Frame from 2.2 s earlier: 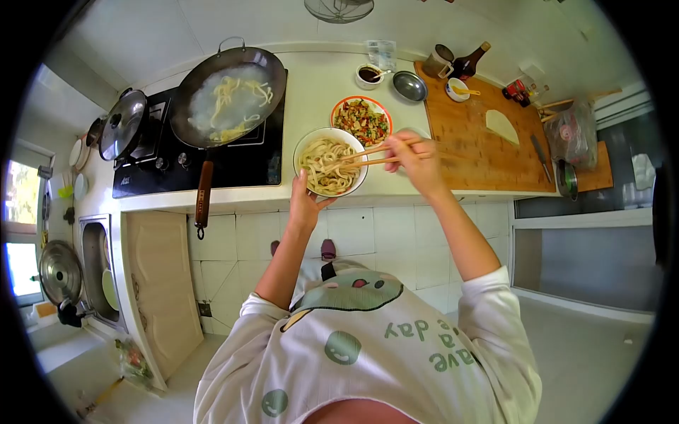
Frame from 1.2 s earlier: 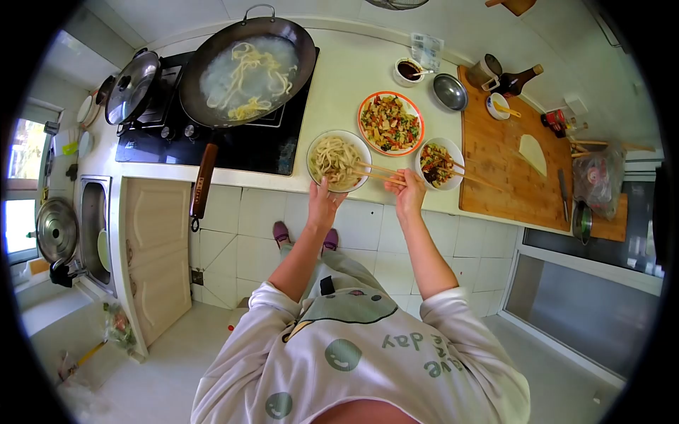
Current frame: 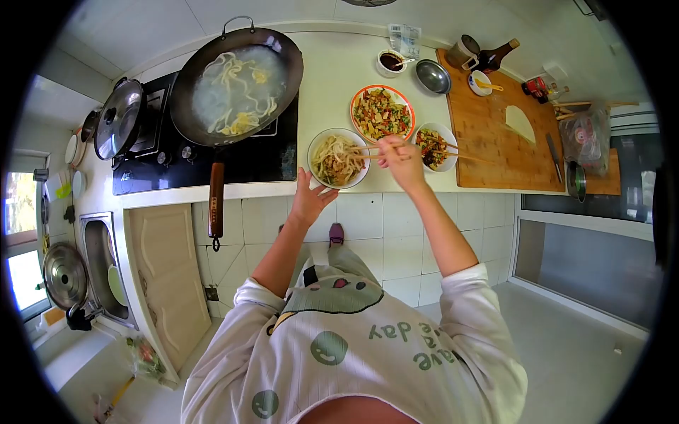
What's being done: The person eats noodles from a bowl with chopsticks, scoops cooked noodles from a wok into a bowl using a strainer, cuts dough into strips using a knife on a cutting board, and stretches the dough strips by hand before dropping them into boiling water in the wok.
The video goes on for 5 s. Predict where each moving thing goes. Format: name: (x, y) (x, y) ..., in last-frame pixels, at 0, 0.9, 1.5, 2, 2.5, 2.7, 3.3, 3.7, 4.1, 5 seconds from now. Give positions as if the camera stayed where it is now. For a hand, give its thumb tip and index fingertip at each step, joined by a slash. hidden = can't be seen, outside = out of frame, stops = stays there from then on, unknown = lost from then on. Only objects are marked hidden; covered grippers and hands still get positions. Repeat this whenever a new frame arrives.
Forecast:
pair of wooden chopsticks: (373, 152) (373, 175) (383, 155) (367, 167) (377, 148) (363, 162) (377, 166) (367, 159) (376, 160) (370, 156)
right hand: (382, 145)/(376, 148) (398, 168)/(391, 170) (396, 141)/(389, 142) (386, 151)/(381, 154) (386, 144)/(380, 145) (372, 153)/(368, 154) (399, 162)/(393, 164) (368, 152)/(366, 151) (400, 152)/(393, 153) (381, 152)/(377, 151)

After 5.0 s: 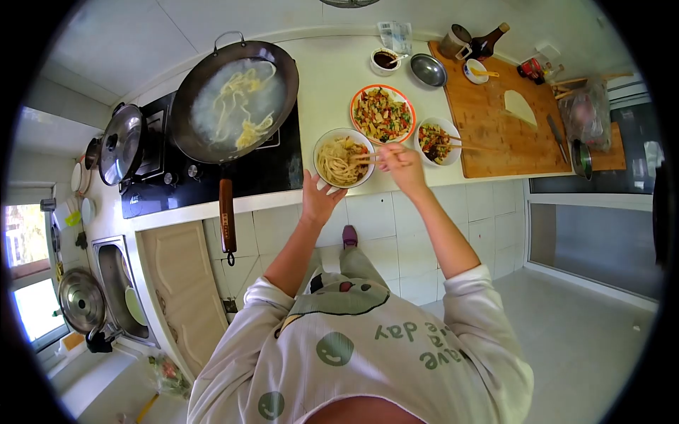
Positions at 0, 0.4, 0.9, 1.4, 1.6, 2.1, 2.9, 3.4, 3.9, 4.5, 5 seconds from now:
pair of wooden chopsticks: (373, 158) (384, 168) (364, 164) (379, 161) (379, 162) (377, 150) (375, 148) (370, 167) (365, 153) (376, 169) (376, 156)
right hand: (384, 153)/(380, 152) (394, 160)/(393, 164) (378, 156)/(372, 158) (403, 150)/(396, 154) (407, 159)/(399, 162) (381, 141)/(379, 143) (379, 140)/(375, 142) (392, 160)/(384, 162) (360, 147)/(359, 148) (389, 155)/(387, 159) (370, 155)/(368, 154)

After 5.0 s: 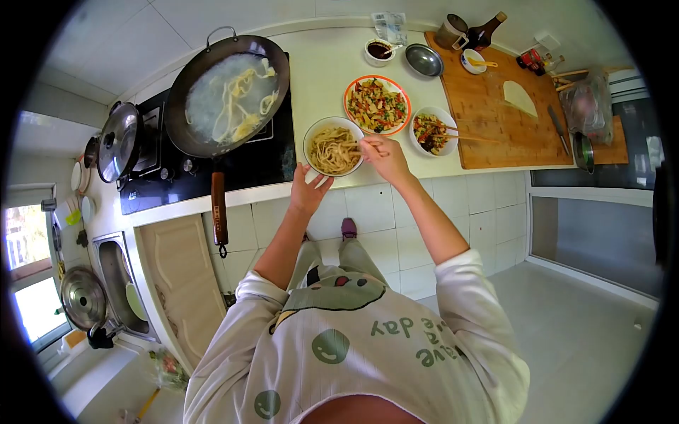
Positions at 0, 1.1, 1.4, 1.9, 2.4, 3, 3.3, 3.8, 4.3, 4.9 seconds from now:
pair of wooden chopsticks: (367, 146) (376, 150) (377, 152) (356, 134) (381, 139) stops
white bowl with vegetables and sauce: (433, 131) (433, 131) (433, 131) (433, 131) (433, 131) (433, 131) (433, 131) (433, 131) (444, 140) (457, 150)
pair of wooden chopsticks: (462, 135) (462, 135) (462, 135) (462, 135) (462, 135) (462, 135) (462, 135) (462, 135) (462, 135) (500, 178)
wire strainer with wooden handle: outside outside outside outside outside outside outside outside outside (423, 36)
left hand: (304, 165)/(311, 162) (315, 165)/(315, 164) (319, 165)/(315, 163) (321, 164)/(312, 161) (319, 158)/(321, 155) (339, 179)/(345, 184) (368, 101)/(373, 96) (415, 170)/(418, 168) unknown
right hand: (361, 145)/(360, 144) (395, 133)/(388, 138) (395, 148)/(386, 149) (353, 129)/(353, 129) (364, 149)/(366, 140) (378, 167)/(378, 168) (422, 43)/(423, 37) outside unknown

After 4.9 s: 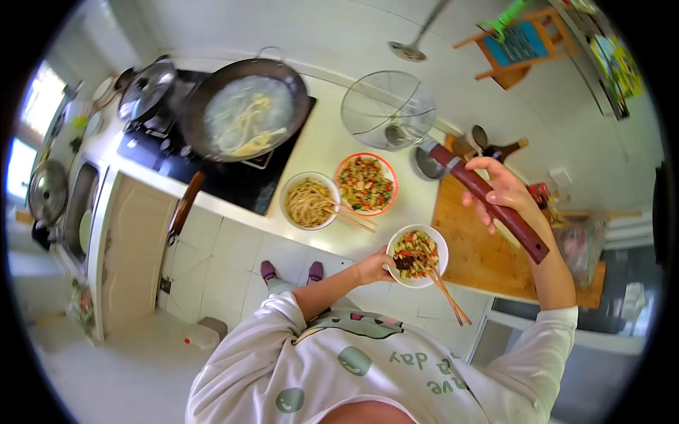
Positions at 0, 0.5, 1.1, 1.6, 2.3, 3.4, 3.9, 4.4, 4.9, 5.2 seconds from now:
white bowl with vegetables and sauce: (417, 255) (284, 251) (113, 233) (111, 210) (117, 193) (116, 187) (118, 177) (125, 174) (129, 172) (135, 158)
pair of wooden chopsticks: (448, 296) (356, 280) (154, 229) (145, 207) (151, 187) (149, 178) (149, 167) (156, 170) (160, 166) (165, 156)
wire strainer with wooden handle: (422, 140) (310, 86) (251, 113) (238, 123) (252, 116) (236, 106) (222, 114) (235, 112) (221, 113) (198, 106)
portion of boiled noodles: (250, 125) (250, 125) (250, 125) (239, 113) (265, 137) (263, 107) (235, 108) (266, 103) (241, 97) (234, 79)
left hand: (393, 266)/(400, 243) (259, 278)/(272, 253) (111, 259)/(119, 244) (103, 232)/(115, 219) (109, 215)/(120, 203) (107, 207)/(118, 197) (107, 196)/(118, 188) (111, 192)/(123, 183) (114, 188)/(127, 181) (113, 172)/(128, 166)
right hand: (491, 195)/(470, 171) (346, 122)/(339, 97) (274, 125)/(269, 118) (256, 126)/(253, 130) (276, 125)/(278, 123) (237, 110)/(237, 116) (230, 120)/(231, 122) (228, 126)/(230, 131) (226, 122)/(229, 123) (194, 133)/(201, 133)

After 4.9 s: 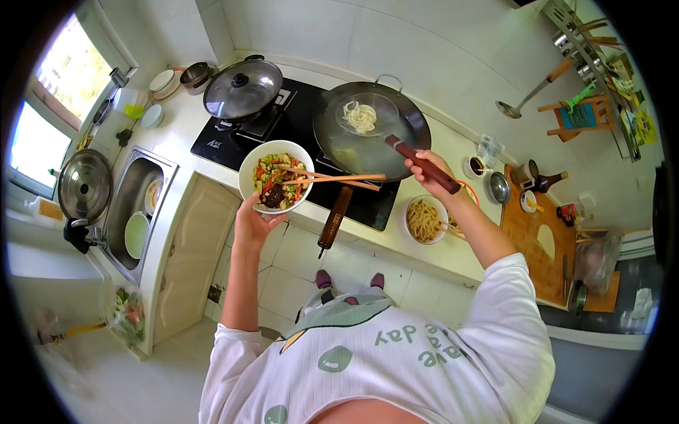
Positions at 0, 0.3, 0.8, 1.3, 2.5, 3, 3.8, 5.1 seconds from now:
white bowl with vegetables and sauce: (276, 177) (283, 163) (351, 142) (366, 134) (181, 153) (185, 143) (190, 133) (208, 139)
pair of wooden chopsticks: (333, 178) (343, 168) (405, 160) (425, 155) (207, 132) (206, 125) (212, 127) hidden
wire strainer with wooden handle: (386, 137) (407, 128) (437, 125) (455, 117) (394, 170) (439, 140) (480, 127) (502, 101)
portion of boiled noodles: (360, 117) (370, 113) (400, 100) (363, 139) (185, 157) (188, 145) (193, 136) (394, 125)
left hand: (257, 193)/(266, 187) (259, 174)/(268, 170) (326, 143)/(331, 145) (340, 139)/(344, 139) (176, 169)/(181, 166) (183, 155)/(188, 152) (180, 137)/(171, 147) (516, 136)/(509, 126)
right hand: (420, 152)/(412, 152) (445, 166)/(432, 164) (481, 220)/(473, 180) (490, 224)/(492, 179) (379, 225)/(386, 199) (438, 167)/(435, 164) (515, 86)/(517, 94) (527, 147)/(522, 149)

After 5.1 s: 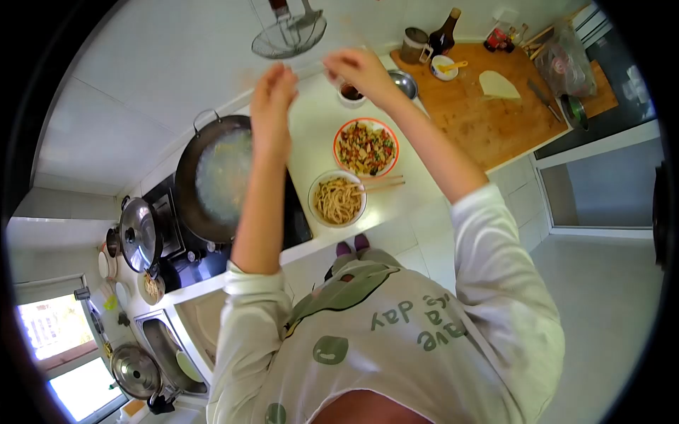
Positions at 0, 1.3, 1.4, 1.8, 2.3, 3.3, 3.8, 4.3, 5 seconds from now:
white bowl of noodles: (337, 199) (423, 166) (423, 160) stops
steel cleaver knife: (542, 99) (542, 99) (542, 99) (542, 99) (542, 99) (537, 92) (537, 88) (500, 88) (497, 90)
left hand: (288, 79)/(282, 69) (416, 172)/(411, 173) (424, 176)/(424, 177) (520, 139)/(525, 141) (492, 96)/(489, 91) (485, 79)/(479, 72) (518, 102)/(515, 93) (515, 96)/(510, 88) (511, 99)/(506, 90)
right hand: (328, 62)/(329, 69) (456, 161)/(445, 159) (463, 163)/(455, 160) (527, 155)/(527, 144) (531, 103)/(530, 99) (541, 92)/(539, 85) (552, 97)/(550, 92) (522, 86)/(522, 85) (520, 87)/(519, 87)

